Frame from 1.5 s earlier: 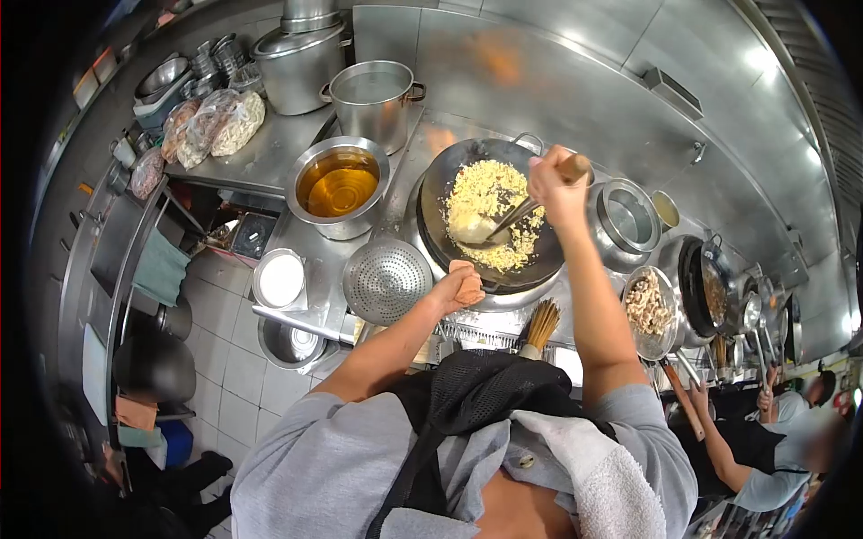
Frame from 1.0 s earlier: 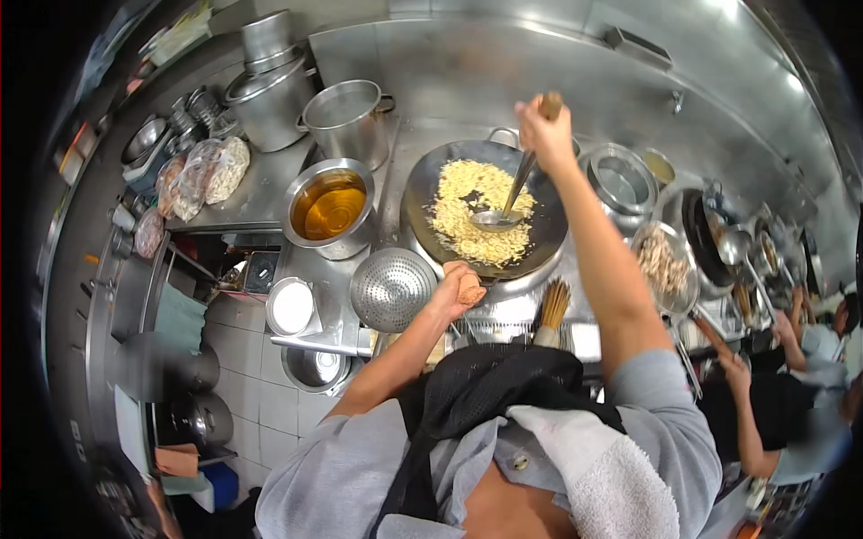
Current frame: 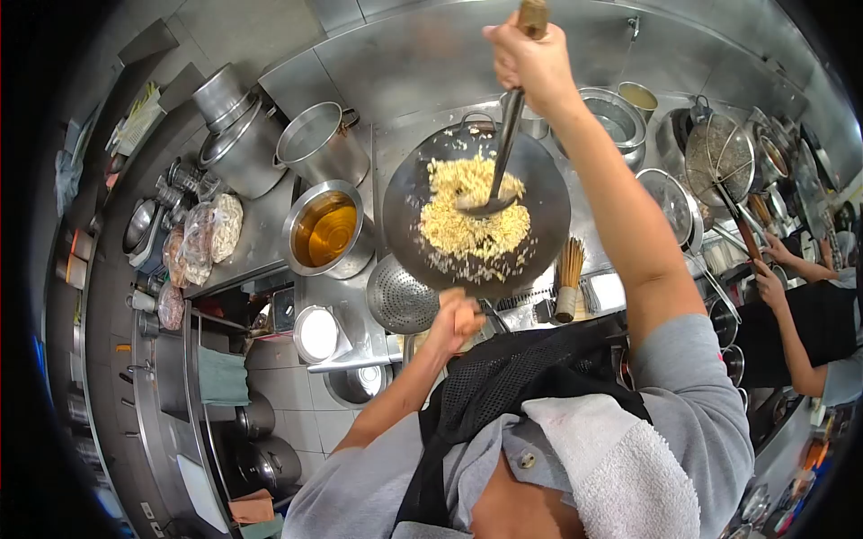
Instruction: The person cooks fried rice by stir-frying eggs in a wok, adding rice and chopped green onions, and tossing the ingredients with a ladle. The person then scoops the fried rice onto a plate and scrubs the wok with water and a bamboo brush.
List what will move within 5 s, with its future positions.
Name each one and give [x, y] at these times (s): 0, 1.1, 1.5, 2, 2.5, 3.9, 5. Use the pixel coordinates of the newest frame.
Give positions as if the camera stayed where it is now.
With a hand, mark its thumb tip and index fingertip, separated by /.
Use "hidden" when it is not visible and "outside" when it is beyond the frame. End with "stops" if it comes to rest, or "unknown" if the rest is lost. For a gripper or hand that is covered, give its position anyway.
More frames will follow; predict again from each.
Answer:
black wok: [476, 210] [475, 182] stops
metal ladle with wooden handle: [508, 137] [489, 157] [510, 237] stops
folded orange cloth: [457, 305] [469, 265] [443, 334] [448, 345] [512, 333] [484, 475] [380, 447]
small steel bowl: hidden hidden hidden hidden hidden outside [424, 139]
egg fried rice: [473, 210] [473, 198] [475, 189] stops
chopped green onions: hidden hidden hidden hidden hidden outside [443, 198]
left hand: [467, 296]/[465, 294] [467, 240]/[467, 241] [441, 320]/[461, 327] [450, 329]/[461, 333] [500, 341]/[525, 330] [500, 474]/[499, 478] [389, 433]/[385, 439]
right hand: [488, 34]/[508, 47] [481, 90]/[497, 103] [554, 362]/[564, 350] [563, 341]/[571, 327] [577, 374]/[579, 368] outside [463, 141]/[457, 146]

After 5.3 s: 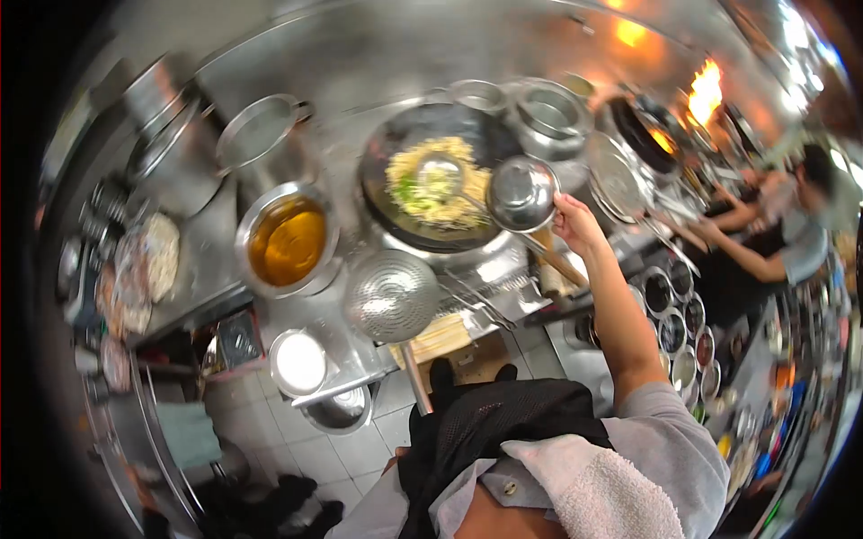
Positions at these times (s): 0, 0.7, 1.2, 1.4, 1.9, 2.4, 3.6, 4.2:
black wok: [440, 172] [440, 172] [440, 172] [440, 172] [440, 172] [440, 172] [449, 192] [449, 194]
metal ladle with wooden handle: [483, 210] [483, 210] [483, 210] [483, 210] [487, 216] [503, 208] [562, 257] [564, 258]
folded orange cloth: [425, 463] [498, 446] [551, 429] [557, 423] [435, 379] [438, 321] [503, 274] [495, 284]
small steel bowl: [522, 194] [654, 530] hidden hidden hidden hidden hidden hidden
egg fried rice: [438, 182] [438, 182] [438, 182] [438, 182] [438, 182] [440, 185] [457, 225] [454, 210]
chopped green onions: [418, 190] [418, 190] [418, 190] [418, 190] [418, 190] [418, 190] [467, 247] hidden
left hand: [405, 428]/[403, 433] [508, 425]/[501, 425] [569, 432]/[558, 420] [574, 420]/[563, 417] [446, 378]/[442, 358] [439, 311]/[440, 304] [499, 254]/[498, 259] [484, 259]/[483, 263]
right hand: [556, 192]/[556, 198] [656, 530]/[653, 535] [659, 532]/[658, 532] [679, 462]/[677, 458] [529, 233]/[510, 247] [538, 263]/[530, 240] [642, 292]/[622, 269] [636, 294]/[624, 266]

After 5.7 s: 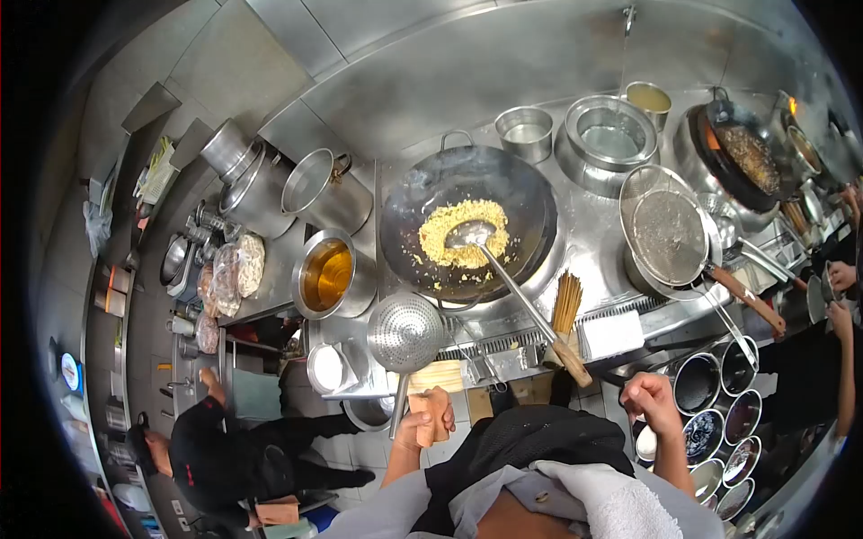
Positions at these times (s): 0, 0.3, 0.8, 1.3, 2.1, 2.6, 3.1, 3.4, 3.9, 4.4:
black wok: [465, 221] [465, 221] [465, 221] [465, 221] [465, 221] [465, 221] [465, 221] [463, 221] [465, 248] [460, 241]
metal ladle with wooden handle: [515, 291] [515, 291] [515, 291] [515, 291] [519, 293] [501, 284] [466, 278] [566, 289] [504, 369] [505, 365]
folded orange cloth: [427, 416] [411, 442] [356, 486] [255, 517] [367, 433] [430, 348] [418, 356] [438, 322] [448, 355] [437, 354]
egg fried rice: [464, 233] [464, 233] [464, 233] [464, 233] [464, 233] [464, 233] [464, 236] [461, 233] [461, 286] [455, 252]
left hand: [428, 412]/[447, 398] [413, 458]/[444, 425] [372, 507]/[378, 475] [264, 531]/[257, 511] [342, 432]/[378, 404] [431, 341]/[437, 332] [416, 344]/[423, 339] [431, 302]/[440, 305] [450, 332]/[448, 342] [429, 335]/[431, 334]
right hand: [631, 384]/[626, 398] [579, 447]/[561, 412] [477, 521]/[463, 483] [355, 538]/[328, 508] [607, 361]/[585, 361] [547, 345]/[553, 331] [509, 342]/[510, 315] [606, 359]/[605, 332] [559, 442]/[550, 400] [544, 436]/[538, 394]

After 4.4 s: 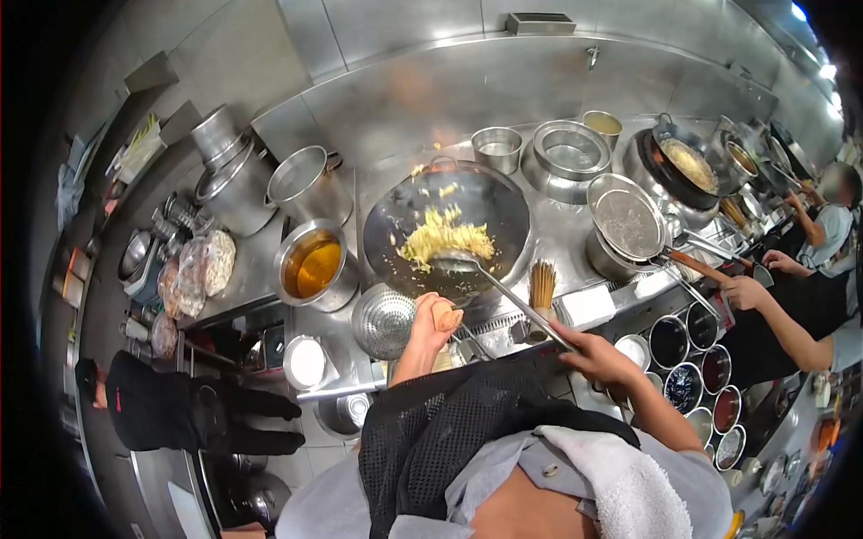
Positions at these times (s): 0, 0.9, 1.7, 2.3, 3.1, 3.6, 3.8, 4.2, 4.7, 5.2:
metal ladle with wooden handle: [519, 303] [484, 273] [493, 264] [502, 302] [491, 265] [488, 271] [510, 295] [502, 294] [493, 293] [502, 290]
folded orange cloth: [444, 315] [446, 342] [440, 341] [435, 332] [439, 338] [435, 341] [440, 301] [441, 312] [445, 303] [445, 293]
egg fried rice: [445, 239] [440, 224] [445, 218] [433, 236] [437, 231] [433, 227] [436, 243] [447, 242] stops
left hand: [436, 297]/[437, 297] [449, 331]/[448, 330] [438, 321]/[440, 324] [432, 307]/[428, 317] [438, 316]/[444, 320] [437, 316]/[438, 320] [436, 286]/[435, 287] [438, 292]/[438, 295] [441, 283]/[441, 284] [441, 277]/[438, 285]
right hand: [567, 355]/[555, 318] [520, 321]/[510, 286] [535, 317]/[520, 285] [544, 347]/[531, 312] [528, 321]/[516, 289] [527, 329]/[519, 295] [554, 344]/[544, 310] [551, 340]/[538, 307] [531, 331]/[519, 299] [547, 338]/[537, 306]

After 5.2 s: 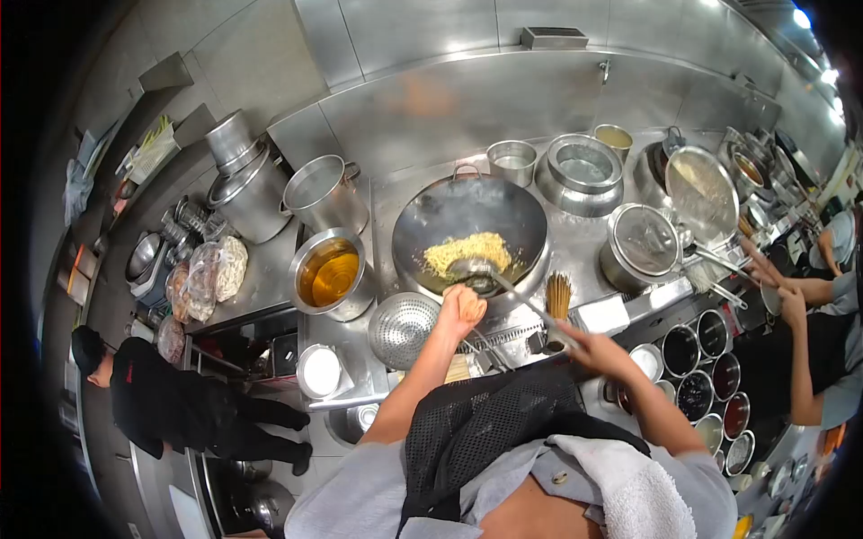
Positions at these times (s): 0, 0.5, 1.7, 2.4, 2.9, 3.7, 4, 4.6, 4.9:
black wok: [469, 236] [475, 235] [455, 263] [458, 241] [452, 235] [454, 229] [462, 228] [479, 236] [475, 247]
metal ladle with wooden handle: [523, 300] [519, 283] [513, 296] [508, 269] [534, 277] [490, 232] [526, 279] [534, 298] [518, 291]
folded orange cloth: [468, 303] [472, 303] [465, 352] [467, 311] [456, 302] [446, 344] [468, 299] [476, 305] [465, 329]
egg fried rice: [467, 253] [477, 250] [445, 252] [450, 253] [440, 247] [441, 244] [462, 238] [484, 258] [479, 238]
left hand: [464, 287]/[462, 295] [467, 286]/[466, 291] [467, 333]/[469, 336] [465, 297]/[466, 306] [458, 284]/[463, 292] [444, 329]/[448, 326] [466, 280]/[469, 283] [470, 290]/[469, 294] [465, 306]/[466, 310]
right hand: [569, 346]/[559, 315] [559, 319]/[546, 292] [560, 342]/[545, 315] [547, 316]/[537, 287] [572, 319]/[556, 291] [507, 265]/[506, 243] [566, 307]/[549, 282] [585, 335]/[571, 307] [560, 340]/[555, 307]

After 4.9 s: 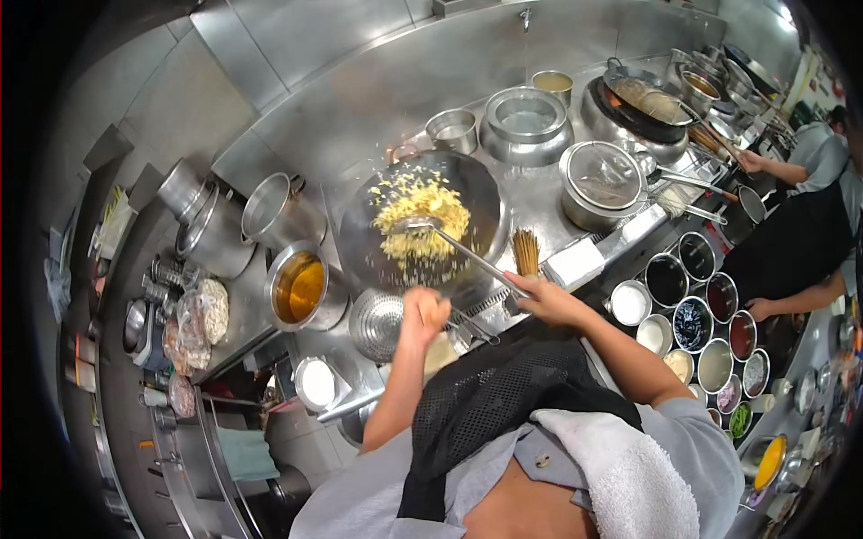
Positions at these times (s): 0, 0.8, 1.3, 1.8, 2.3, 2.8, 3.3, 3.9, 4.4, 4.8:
black wok: [419, 225] [410, 223] [414, 217] [404, 225] [407, 222] [405, 232] [404, 220] [440, 209] [437, 211] [435, 230]
metal ladle with wooden handle: [475, 257] [490, 265] [456, 253] [466, 235] [492, 261] [499, 214] [464, 236] [483, 261] [483, 261] [466, 292]
folded orange cloth: [430, 309] [426, 289] [432, 288] [428, 299] [426, 293] [423, 314] [403, 307] [446, 310] [450, 309] [433, 327]
egg fried rice: [421, 216] [412, 243] [417, 231] [404, 231] [404, 242] [404, 237] [399, 222] [443, 232] [443, 229] [443, 245]
left hand: [424, 285]/[426, 289] [417, 272]/[416, 280] [421, 273]/[423, 278] [423, 288]/[423, 287] [420, 274]/[419, 280] [411, 293]/[414, 291] [404, 293]/[403, 291] [441, 291]/[436, 291] [446, 291]/[441, 288] [433, 304]/[440, 305]
right hand: [523, 298]/[509, 266] [535, 302]/[515, 272] [497, 288]/[481, 261] [511, 281]/[495, 253] [538, 290]/[516, 262] [532, 267]/[529, 232] [493, 240]/[500, 247] [548, 334]/[543, 318] [550, 314]/[544, 337] [478, 306]/[466, 314]

